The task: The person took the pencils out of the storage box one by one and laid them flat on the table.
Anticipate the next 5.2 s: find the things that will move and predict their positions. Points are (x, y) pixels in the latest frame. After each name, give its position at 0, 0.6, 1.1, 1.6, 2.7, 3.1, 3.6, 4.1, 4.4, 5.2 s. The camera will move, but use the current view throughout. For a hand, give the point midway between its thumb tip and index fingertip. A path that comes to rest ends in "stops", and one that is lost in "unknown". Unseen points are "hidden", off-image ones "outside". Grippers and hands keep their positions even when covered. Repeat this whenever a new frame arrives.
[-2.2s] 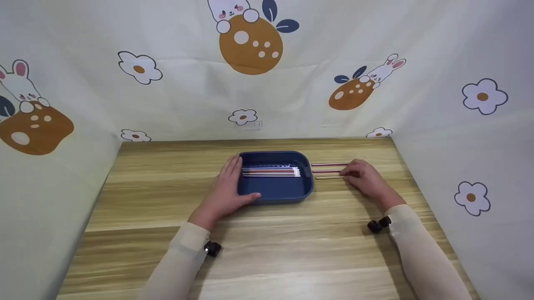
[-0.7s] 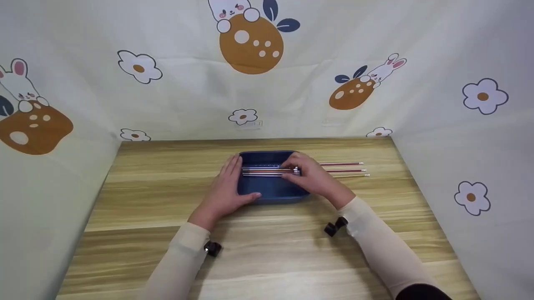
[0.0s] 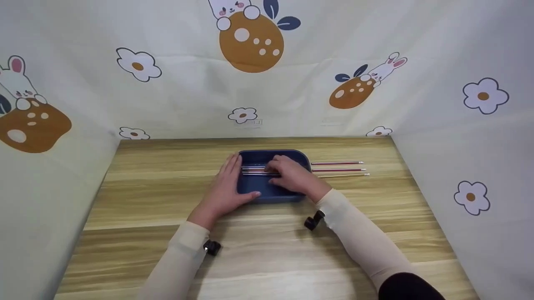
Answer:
blue striped pencil: (270, 174) (270, 176) (270, 177) (270, 176) (271, 174) (272, 173) (283, 173) (301, 170) (310, 171) (332, 173)
right hand: (264, 179) (267, 179) (267, 179) (268, 179) (268, 176) (272, 176) (284, 175) (302, 174) (311, 174) (332, 175)

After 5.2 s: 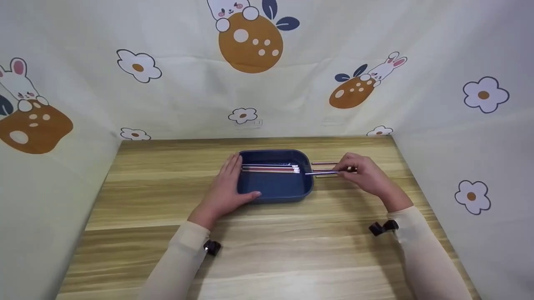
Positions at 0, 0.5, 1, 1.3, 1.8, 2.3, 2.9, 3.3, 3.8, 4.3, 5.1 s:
blue striped pencil: (332, 172) (343, 174) (345, 176) (345, 177) stops
right hand: (332, 175) (343, 177) (345, 178) (344, 180) (342, 182) (340, 182) (339, 182) (339, 182) (334, 175) (309, 171) (279, 174)

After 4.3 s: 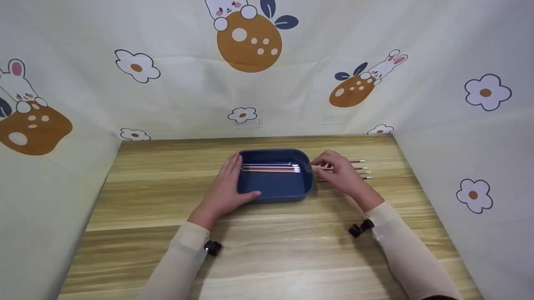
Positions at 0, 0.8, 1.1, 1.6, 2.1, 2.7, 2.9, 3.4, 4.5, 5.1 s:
right hand: (309, 170) (279, 173) (274, 173) (268, 176) (266, 176) (267, 177) (267, 178) (267, 178) (269, 178) (273, 179)

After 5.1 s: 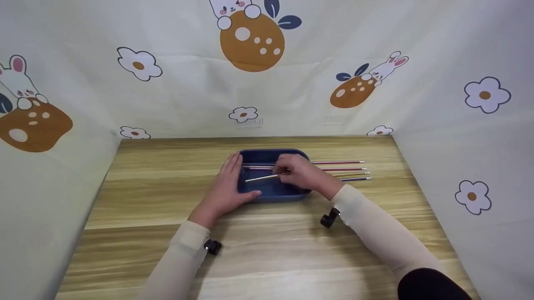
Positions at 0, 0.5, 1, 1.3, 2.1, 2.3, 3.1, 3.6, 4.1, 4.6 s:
yellow striped pencil: (274, 176) (282, 175) (294, 175) (301, 175) (321, 176) (324, 176) (339, 176) (345, 176) (346, 178) (345, 181)
right hand: (274, 179) (283, 178) (296, 178) (302, 179) (321, 179) (325, 179) (338, 178) (345, 179) (345, 181) (343, 183)

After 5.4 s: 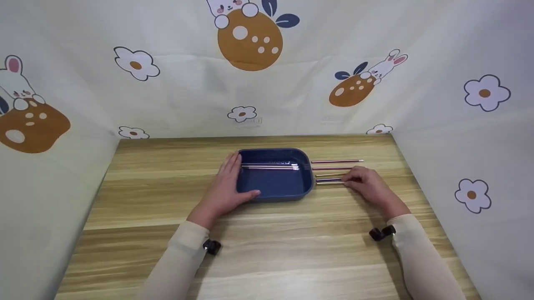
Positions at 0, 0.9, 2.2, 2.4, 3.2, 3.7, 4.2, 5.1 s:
right hand: (340, 185) (340, 186) (311, 166) (304, 166) (275, 170) (269, 173) stops

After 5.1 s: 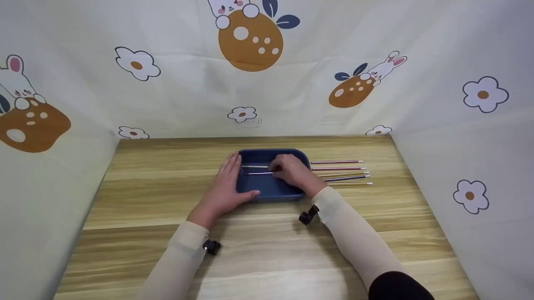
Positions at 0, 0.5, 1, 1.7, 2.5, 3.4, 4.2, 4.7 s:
red striped pencil: (270, 173) (270, 173) (270, 172) (278, 171) (299, 172) (320, 173) (340, 176) (346, 178)
right hand: (268, 175) (268, 176) (267, 175) (277, 175) (299, 175) (320, 176) (336, 179) (343, 181)

